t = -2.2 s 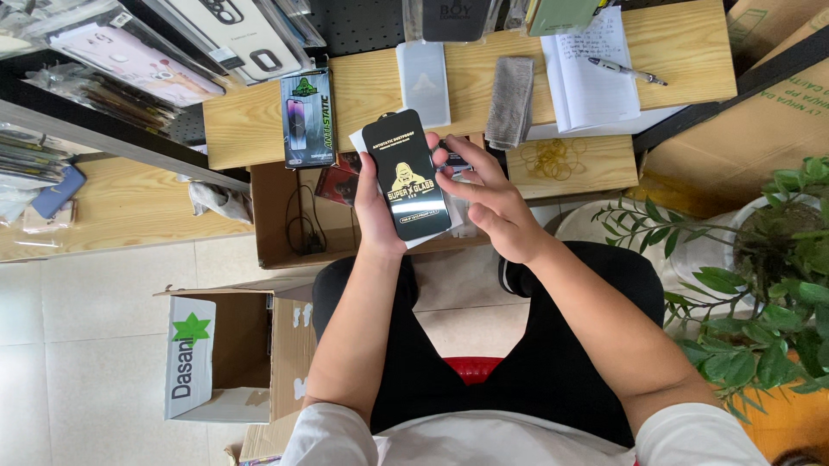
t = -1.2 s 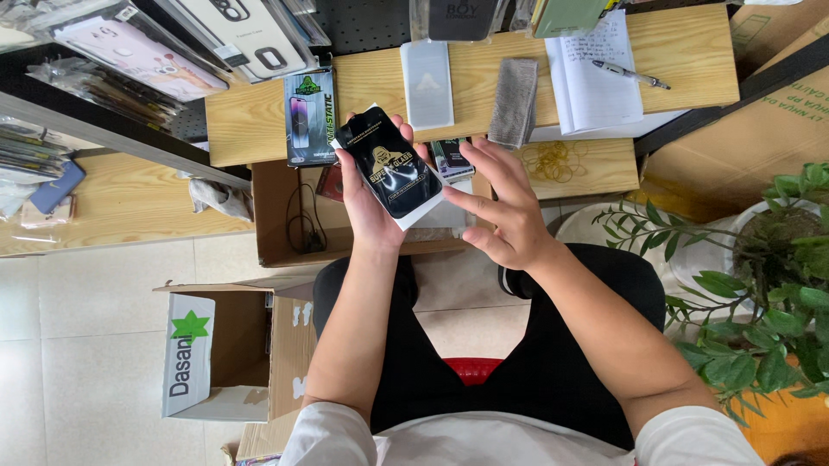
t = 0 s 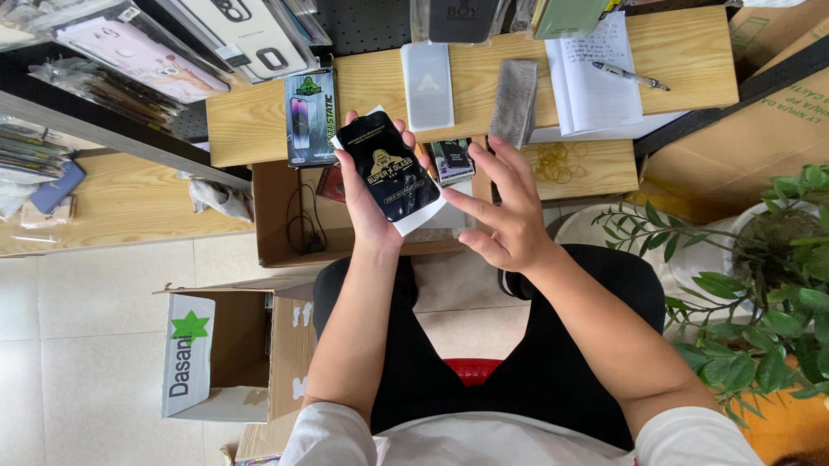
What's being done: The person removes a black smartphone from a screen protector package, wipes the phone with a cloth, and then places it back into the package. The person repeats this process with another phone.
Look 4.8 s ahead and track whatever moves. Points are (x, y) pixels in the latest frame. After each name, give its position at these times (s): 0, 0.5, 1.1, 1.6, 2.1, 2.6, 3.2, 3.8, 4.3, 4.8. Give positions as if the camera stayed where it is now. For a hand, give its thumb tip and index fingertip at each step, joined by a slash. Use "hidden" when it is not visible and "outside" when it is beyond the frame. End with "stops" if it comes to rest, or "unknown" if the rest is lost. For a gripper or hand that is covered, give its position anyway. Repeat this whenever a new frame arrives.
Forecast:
black glass screen protector with gold logo: (389, 166) (399, 169) (439, 191) (470, 196) (489, 199) (511, 190) (509, 190) (506, 189) (513, 190) (522, 170)
white paper sleeve: (385, 176) (390, 179) (436, 193) (454, 182) (449, 180) (436, 171) (435, 170) (434, 171) (441, 187) (476, 217)
left hand: (340, 149)/(359, 112) (355, 148)/(362, 115) (432, 167)/(429, 128) (493, 202)/(460, 134) (469, 187)/(442, 133) (471, 180)/(441, 131) (474, 179)/(446, 135) (472, 176)/(447, 143) (462, 175)/(456, 154) (457, 171)/(491, 176)
right hand: (463, 241)/(443, 194) (445, 270)/(422, 228) (464, 227)/(440, 186) (487, 190)/(469, 146) (514, 164)/(492, 125) (554, 145)/(495, 123) (552, 143)/(496, 123) (549, 141)/(496, 120) (557, 143)/(507, 118) (583, 119)/(544, 98)

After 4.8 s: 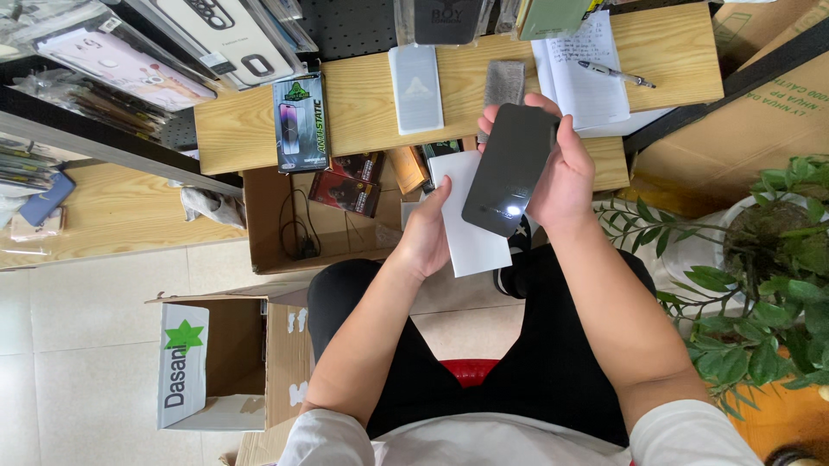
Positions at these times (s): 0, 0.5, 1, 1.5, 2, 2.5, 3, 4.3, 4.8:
black glass screen protector with gold logo: (510, 170) (473, 215) (419, 196) (410, 194) (433, 195) (437, 202) (425, 194) (450, 221) (423, 197)
white paper sleeve: (466, 217) (470, 223) (416, 197) (407, 197) (421, 189) (424, 193) (412, 196) (432, 217) (404, 194)
grey cleaning cloth: (504, 91) (504, 91) (501, 107) (493, 132) (480, 187) (465, 183) (458, 198) (455, 181) (421, 232)
left hand: (446, 172)/(481, 177) (440, 177)/(504, 180) (367, 160)/(452, 155) (365, 158)/(441, 150) (404, 162)/(445, 148) (418, 176)/(443, 157) (394, 177)/(429, 155) (434, 186)/(462, 171) (386, 169)/(437, 159)
right hand: (569, 118)/(530, 98) (508, 137)/(472, 130) (508, 110)/(525, 102) (495, 130)/(507, 120) (487, 158)/(496, 149) (463, 169)/(479, 171) (460, 181)/(469, 182) (450, 178)/(459, 165) (419, 219)/(414, 216)

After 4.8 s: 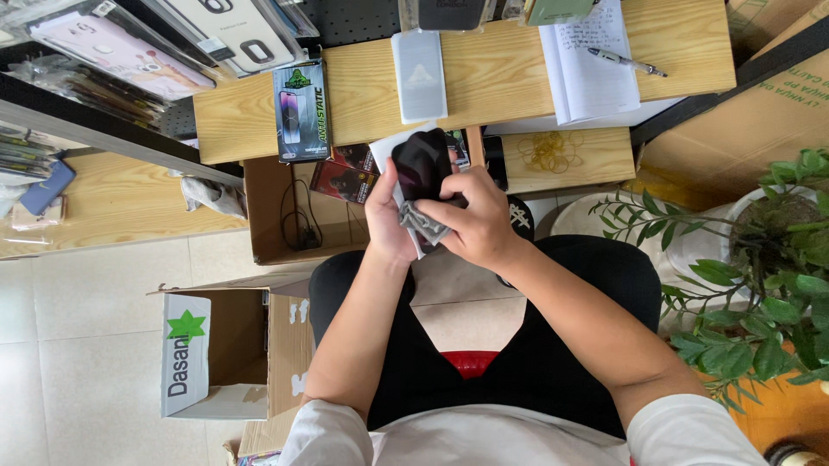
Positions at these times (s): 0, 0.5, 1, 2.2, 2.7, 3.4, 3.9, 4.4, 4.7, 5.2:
black glass screen protector with gold logo: (426, 186) (409, 182) (430, 191) (431, 190) (442, 196) (385, 165) (404, 176) (456, 212) (452, 203) (450, 203)
white paper sleeve: (407, 184) (386, 184) (407, 187) (416, 188) (424, 186) (365, 159) (382, 166) (441, 195) (429, 196) (429, 195)
grey cleaning cloth: (425, 223) (464, 199) (444, 178) (518, 152) (460, 163) (425, 222) (496, 189) (464, 173) (460, 160) (459, 161)
left hand: (389, 157)/(441, 148) (368, 147)/(421, 134) (404, 160)/(444, 150) (395, 150)/(453, 145) (415, 158)/(448, 149) (341, 138)/(398, 119) (359, 137)/(422, 125) (439, 174)/(463, 162) (433, 160)/(467, 148) (436, 163)/(461, 153)
right hand: (422, 209)/(418, 206) (456, 183)/(462, 176) (422, 207)/(415, 190) (527, 139)/(529, 135) (436, 189)/(422, 168) (406, 264)/(389, 248) (513, 151)/(508, 170) (447, 185)/(438, 181) (473, 166)/(457, 155) (461, 171)/(456, 153)

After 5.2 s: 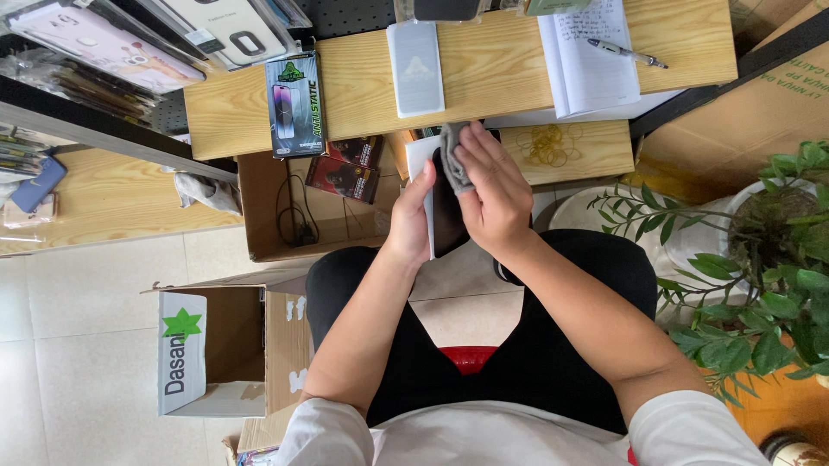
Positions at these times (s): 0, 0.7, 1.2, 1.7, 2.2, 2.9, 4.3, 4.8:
black glass screen protector with gold logo: (448, 199) (419, 173) (373, 167) (394, 181) (411, 190) (417, 197) (428, 174) (460, 158)
white paper sleeve: (426, 192) (392, 164) (346, 159) (370, 170) (391, 179) (397, 181) (404, 164) (410, 160)
grey cleaning cloth: (457, 157) (434, 190) (420, 231) (517, 184) (523, 128) (505, 86) stops
left hand: (434, 159)/(459, 148) (379, 145)/(428, 131) (322, 136)/(374, 113) (343, 144)/(406, 125) (361, 154)/(425, 134) (370, 157)/(431, 144) (396, 144)/(417, 116) (375, 138)/(403, 131)
right hand: (459, 167)/(454, 149) (414, 229)/(405, 209) (408, 269)/(396, 260) (564, 138)/(531, 158) (527, 120)/(541, 83) (499, 94)/(505, 54) (438, 182)/(472, 115) (455, 178)/(471, 111)

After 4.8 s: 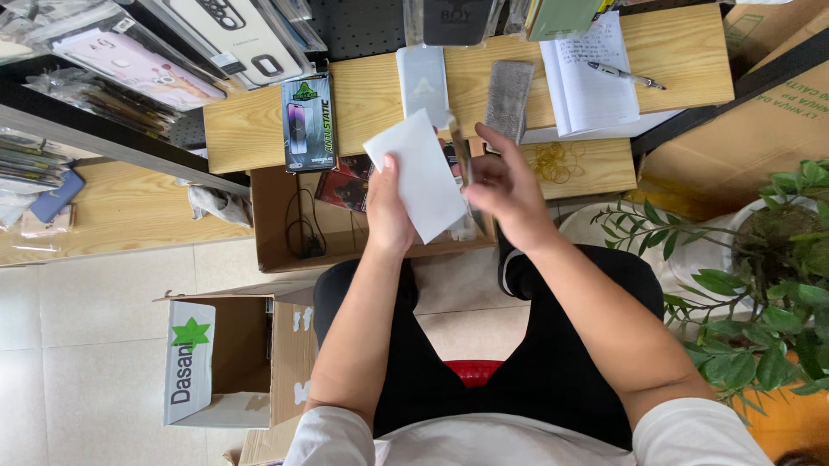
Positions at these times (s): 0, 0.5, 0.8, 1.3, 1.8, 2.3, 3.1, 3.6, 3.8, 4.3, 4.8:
black glass screen protector with gold logo: (466, 175) (580, 135) (584, 138) (564, 133) (551, 135) (547, 139) (487, 163) (439, 188) (432, 183) (423, 181) (417, 175)
white paper sleeve: (418, 176) (447, 198) (450, 200) (452, 200) (452, 199) (451, 199) (432, 184) (418, 162) stops
left hand: (386, 155)/(412, 148) (438, 174)/(443, 187) (448, 176)/(452, 190) (450, 175)/(454, 188) (451, 176)/(452, 191) (451, 175)/(453, 188) (412, 158)/(424, 166) (386, 159)/(432, 170) (386, 152)/(407, 164) (376, 148)/(396, 148) (376, 149)/(435, 135)
right hand: (462, 193)/(477, 130) (635, 154)/(540, 138) (636, 161)/(540, 141) (623, 150)/(518, 144) (610, 153)/(506, 142) (596, 161)/(508, 143) (531, 160)/(465, 165) (465, 175)/(428, 178) (455, 173)/(427, 177) (449, 187)/(436, 184) (472, 165)/(460, 174)

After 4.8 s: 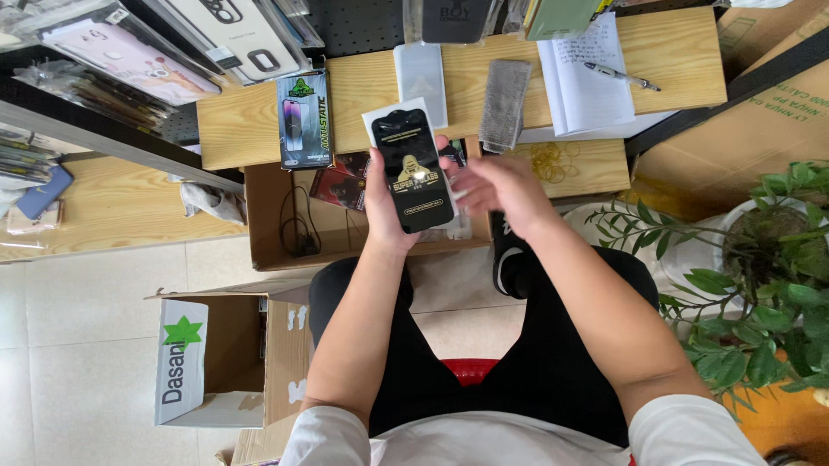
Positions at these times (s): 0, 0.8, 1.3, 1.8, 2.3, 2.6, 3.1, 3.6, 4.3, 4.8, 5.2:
black glass screen protector with gold logo: (413, 171) (414, 186) (446, 186) (431, 184) (420, 177) (458, 190) (465, 201) (456, 203) (450, 203) (409, 169) (393, 167)
white paper sleeve: (408, 159) (410, 171) (433, 170) (417, 166) (400, 170) (441, 176) (448, 179) (442, 191) (433, 207) (390, 153) (369, 151)
grey cleaning cloth: (504, 104) (482, 145) (498, 158) (469, 171) (455, 180) (494, 145) (484, 147) (457, 165) (460, 151) (425, 203) (441, 228)
left hand: (372, 144)/(432, 130) (373, 163)/(439, 154) (419, 174)/(444, 150) (399, 175)/(426, 150) (390, 167)/(416, 145) (433, 178)/(460, 154) (447, 182)/(461, 153) (441, 176)/(459, 156) (434, 168)/(456, 154) (372, 159)/(425, 146) (359, 153)/(405, 131)
right hand: (469, 162)/(456, 171) (489, 146)/(492, 132) (497, 148)/(502, 138) (464, 165)/(481, 168) (454, 174)/(468, 178) (489, 137)/(506, 140) (482, 142)/(491, 138) (455, 158)/(466, 158) (449, 174)/(441, 148) (408, 241)/(395, 219) (454, 216)/(450, 216)

